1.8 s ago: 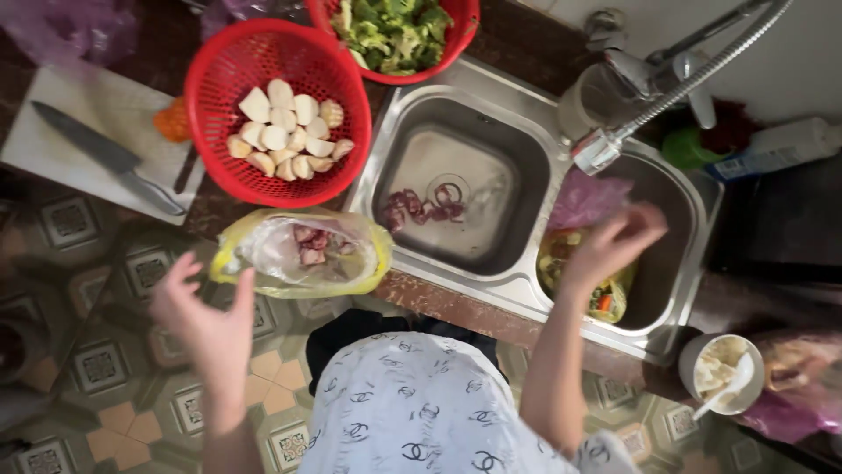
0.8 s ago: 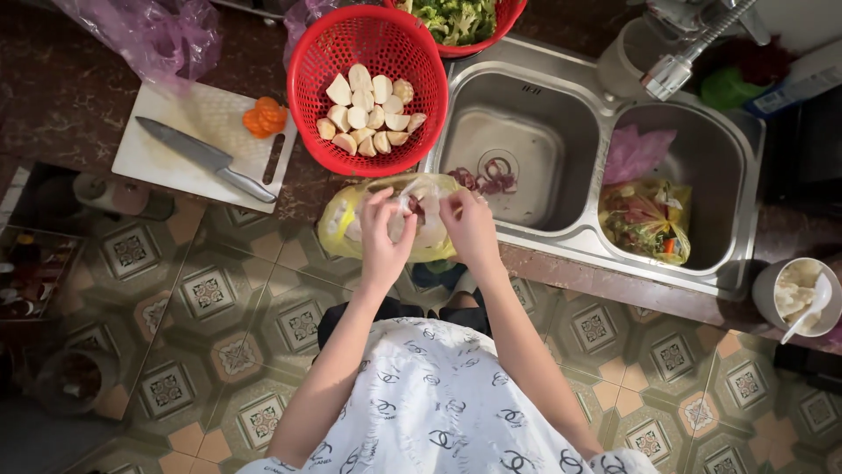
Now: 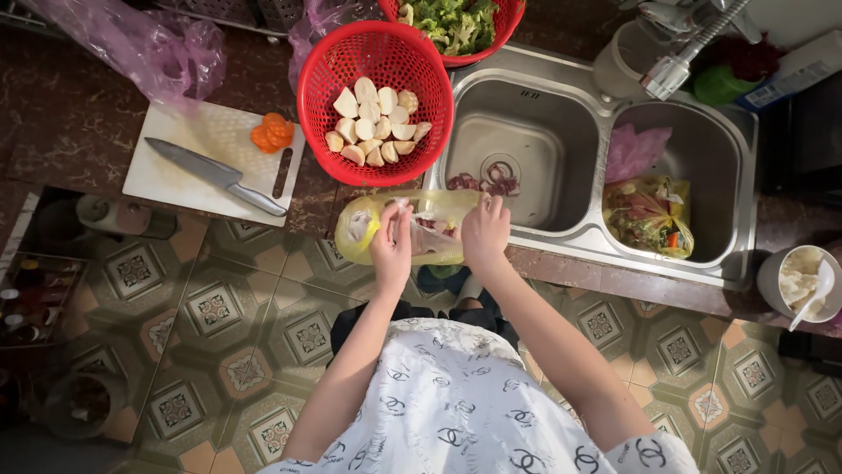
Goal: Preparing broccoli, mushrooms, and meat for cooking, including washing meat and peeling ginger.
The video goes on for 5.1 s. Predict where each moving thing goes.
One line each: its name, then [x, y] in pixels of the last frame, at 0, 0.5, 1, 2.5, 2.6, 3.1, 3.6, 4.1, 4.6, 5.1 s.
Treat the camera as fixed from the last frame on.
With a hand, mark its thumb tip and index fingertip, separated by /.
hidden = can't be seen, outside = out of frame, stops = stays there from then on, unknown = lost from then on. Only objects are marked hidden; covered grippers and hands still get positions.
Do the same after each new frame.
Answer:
yellow plastic bag of meat: [410, 229] [406, 231] [406, 228] [402, 236] [411, 231] [400, 236] [441, 223] [681, 225] [726, 218] [802, 243]
left hand: [407, 217]/[405, 205] [402, 214]/[403, 198] [391, 208]/[386, 189] [416, 241]/[410, 239] [397, 231]/[398, 236] [401, 272]/[366, 218] [471, 208]/[476, 194] [739, 214]/[756, 211] [772, 212]/[762, 192] [575, 220]/[564, 208]
right hand: [473, 229]/[480, 217] [452, 205]/[453, 197] [448, 213]/[464, 207] [440, 232]/[439, 225] [456, 228]/[453, 224] [464, 243]/[480, 219] [548, 202]/[544, 195] outside outside [771, 40]/[775, 1]

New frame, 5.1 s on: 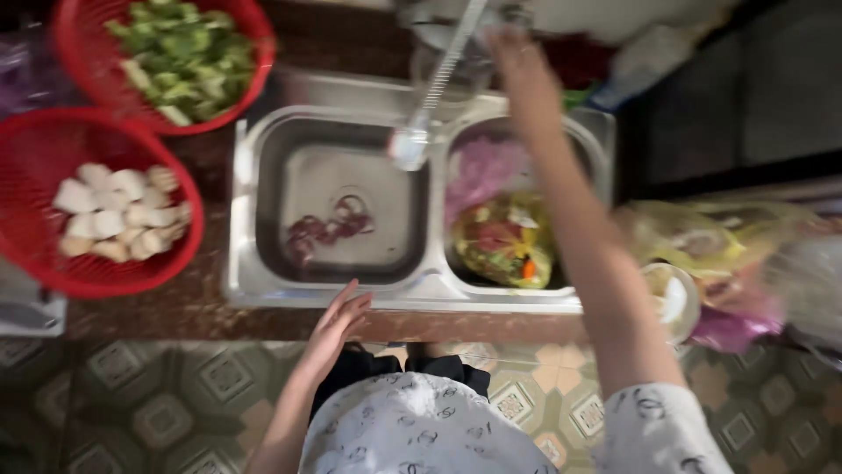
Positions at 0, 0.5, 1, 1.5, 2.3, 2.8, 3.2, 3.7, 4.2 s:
raw meat pieces: [328, 228] [328, 228] [294, 251] [340, 241] [326, 245] [309, 230] [342, 245] [349, 220] [344, 222]
left hand: [349, 307]/[354, 285] [242, 349]/[257, 328] [217, 365]/[236, 346] [222, 362]/[242, 344] [226, 343]/[246, 327] [284, 234]/[288, 221] [327, 239]/[321, 242] [340, 210]/[347, 209] [323, 210]/[320, 193]
right hand: [510, 79]/[492, 39] [376, 210]/[389, 188] [276, 270]/[272, 249] [342, 223]/[338, 229] [336, 262]/[340, 248] [304, 242]/[309, 220] [338, 237]/[341, 228] [356, 204]/[353, 205] [366, 219]/[366, 199]

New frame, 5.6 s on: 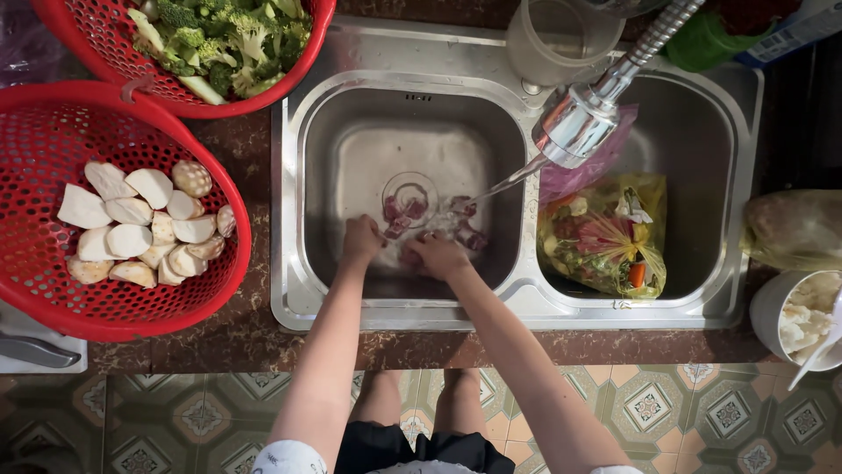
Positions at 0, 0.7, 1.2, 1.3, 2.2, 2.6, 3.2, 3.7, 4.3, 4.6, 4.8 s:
raw meat pieces: [421, 226] [428, 239] [441, 267] [443, 263] [436, 269] [432, 269] [432, 249] [423, 245] [395, 301] [438, 266] [445, 262]
left hand: [384, 238]/[374, 232] [410, 242]/[403, 233] [427, 260]/[427, 243] [425, 260]/[424, 250] [386, 248]/[386, 236] [425, 241]/[427, 245] [422, 229]/[436, 231] [394, 235]/[420, 222] [427, 313]/[421, 300] [473, 327]/[462, 313] [476, 322]/[463, 306]
right hand: [419, 273]/[410, 245] [446, 214]/[449, 195] [435, 259]/[433, 252] [450, 250]/[447, 241] [489, 213]/[501, 188] [429, 244]/[426, 247] [421, 240]/[426, 231] [487, 257]/[484, 225] [438, 260]/[411, 244] [412, 202]/[391, 203] [398, 208]/[378, 211]

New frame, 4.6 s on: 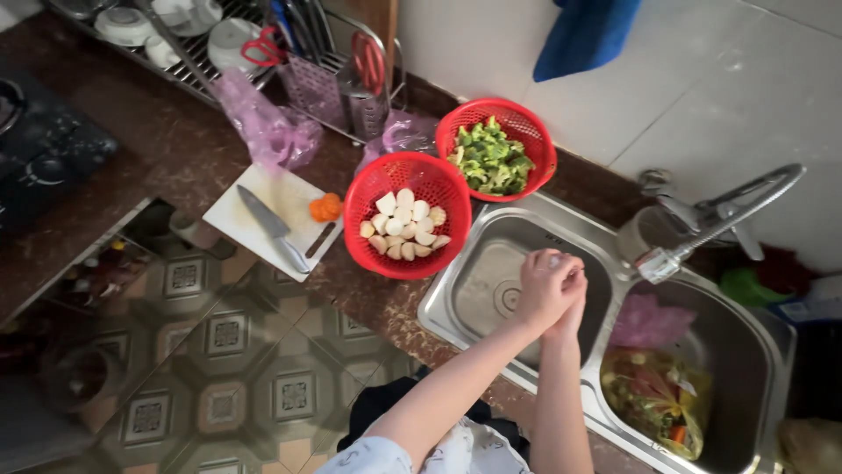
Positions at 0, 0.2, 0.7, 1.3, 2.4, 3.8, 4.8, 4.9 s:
raw meat pieces: [554, 273] [559, 271] [556, 274] [567, 268] [586, 288] [394, 192] stops
red colander with white vegetable chunks: [407, 215] [407, 215] [407, 215] [407, 215] [407, 215] [385, 222] [393, 221] [392, 220]
left hand: [580, 274]/[579, 264] [581, 273]/[581, 260] [581, 279]/[579, 263] [588, 282]/[589, 261] [613, 300]/[617, 268] [335, 232]/[329, 213] [339, 232]/[335, 208] [337, 232]/[334, 208]
right hand: [539, 255]/[529, 249] [529, 255]/[520, 250] [532, 259]/[525, 257] [575, 279]/[569, 266] [609, 285]/[592, 266] [403, 175]/[403, 181] [400, 205]/[412, 200] [398, 208]/[404, 204]

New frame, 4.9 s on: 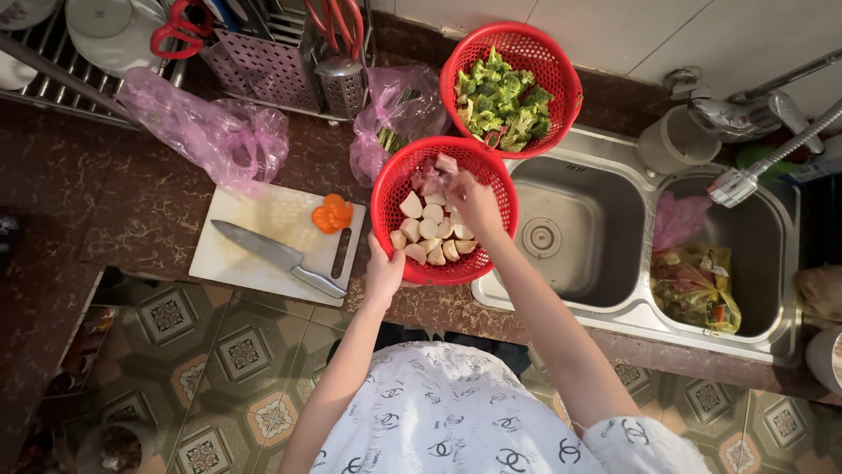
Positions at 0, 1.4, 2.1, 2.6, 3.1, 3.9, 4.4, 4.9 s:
round metal drain stopper: [541, 237] [541, 237] [541, 237] [541, 237] [541, 237] [569, 215] [605, 230] [597, 134]
left hand: [401, 250]/[380, 221] [403, 244]/[383, 224] [455, 237]/[438, 202] [574, 280]/[571, 246] [504, 364]/[490, 345] [482, 359]/[476, 344] [510, 335]/[504, 318] [503, 334]/[497, 319]
right hand: [449, 195]/[454, 187] [466, 221]/[460, 209] [539, 222]/[554, 224] [610, 270]/[619, 270] [561, 233]/[562, 224] [572, 220]/[567, 215] [608, 239]/[605, 230] [598, 140]/[603, 133]

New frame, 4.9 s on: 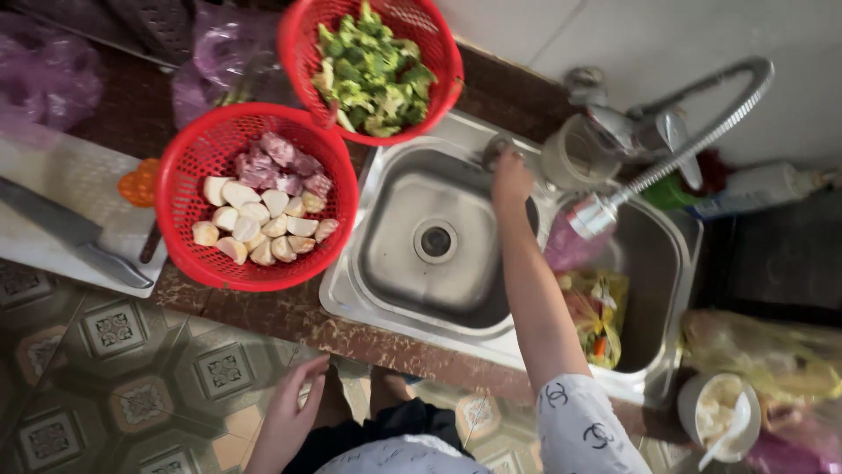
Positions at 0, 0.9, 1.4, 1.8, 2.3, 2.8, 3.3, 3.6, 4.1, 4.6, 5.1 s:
round metal drain stopper: [497, 153] [486, 140] hidden hidden hidden hidden hidden hidden hidden hidden hidden
left hand: [320, 381]/[321, 360] outside/[165, 453] outside outside outside [62, 466]/[37, 468] outside outside/[38, 473] outside outside outside
right hand: [500, 160]/[507, 152] [443, 251]/[454, 217] unknown

